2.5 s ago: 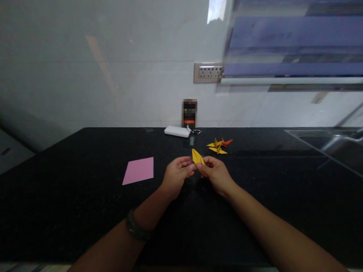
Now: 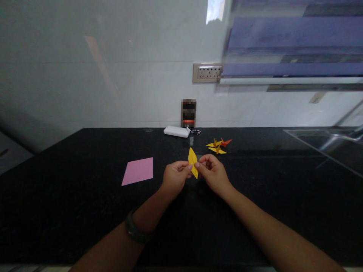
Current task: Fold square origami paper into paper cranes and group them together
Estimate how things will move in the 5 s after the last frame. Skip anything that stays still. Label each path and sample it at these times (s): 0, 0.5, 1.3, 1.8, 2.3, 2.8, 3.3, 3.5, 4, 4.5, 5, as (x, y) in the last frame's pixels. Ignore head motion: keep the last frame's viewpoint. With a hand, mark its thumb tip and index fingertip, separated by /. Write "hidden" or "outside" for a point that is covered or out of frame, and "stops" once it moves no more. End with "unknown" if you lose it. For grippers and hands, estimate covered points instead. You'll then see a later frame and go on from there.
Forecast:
left hand: (194, 165)/(194, 165) (193, 166)/(194, 165) (193, 167)/(197, 172) (192, 168)/(196, 171) (191, 169)/(195, 170) (192, 169)/(195, 168) (191, 168)/(195, 169) (192, 167)/(195, 167) (194, 166)/(191, 167) (194, 166)/(190, 167) (193, 165)/(192, 162)
right hand: (196, 164)/(200, 163) (196, 164)/(198, 165) (197, 167)/(192, 169) (196, 168)/(192, 169) (196, 168)/(193, 170) (197, 168)/(193, 170) (199, 166)/(196, 167) stops

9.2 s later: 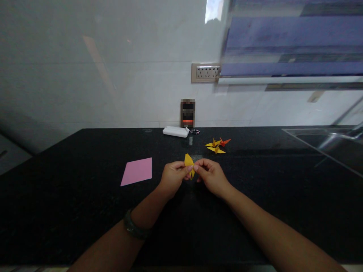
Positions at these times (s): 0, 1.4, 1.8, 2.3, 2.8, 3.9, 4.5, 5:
partly folded yellow origami paper: (189, 165) (188, 166) (187, 165) (184, 162) (186, 163) (197, 171) (193, 164) (195, 167)
left hand: (195, 167)/(193, 172) (192, 166)/(188, 174) (193, 165)/(190, 172) (188, 161)/(186, 167) (189, 161)/(184, 171) (200, 178)/(196, 183) (197, 170)/(195, 176) (197, 174)/(196, 178)
right hand: (194, 166)/(194, 169) (189, 170)/(194, 177) (190, 172)/(194, 178) (189, 173)/(191, 175) (188, 175)/(190, 183) (194, 167)/(197, 172) (195, 164)/(198, 163) (194, 168)/(196, 165)

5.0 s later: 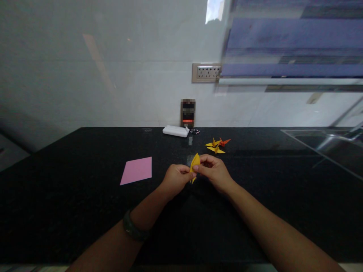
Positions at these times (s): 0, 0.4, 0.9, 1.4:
right hand: (194, 167)/(196, 165) (194, 171)/(190, 168) (196, 166)/(193, 168) (197, 170)/(188, 167)

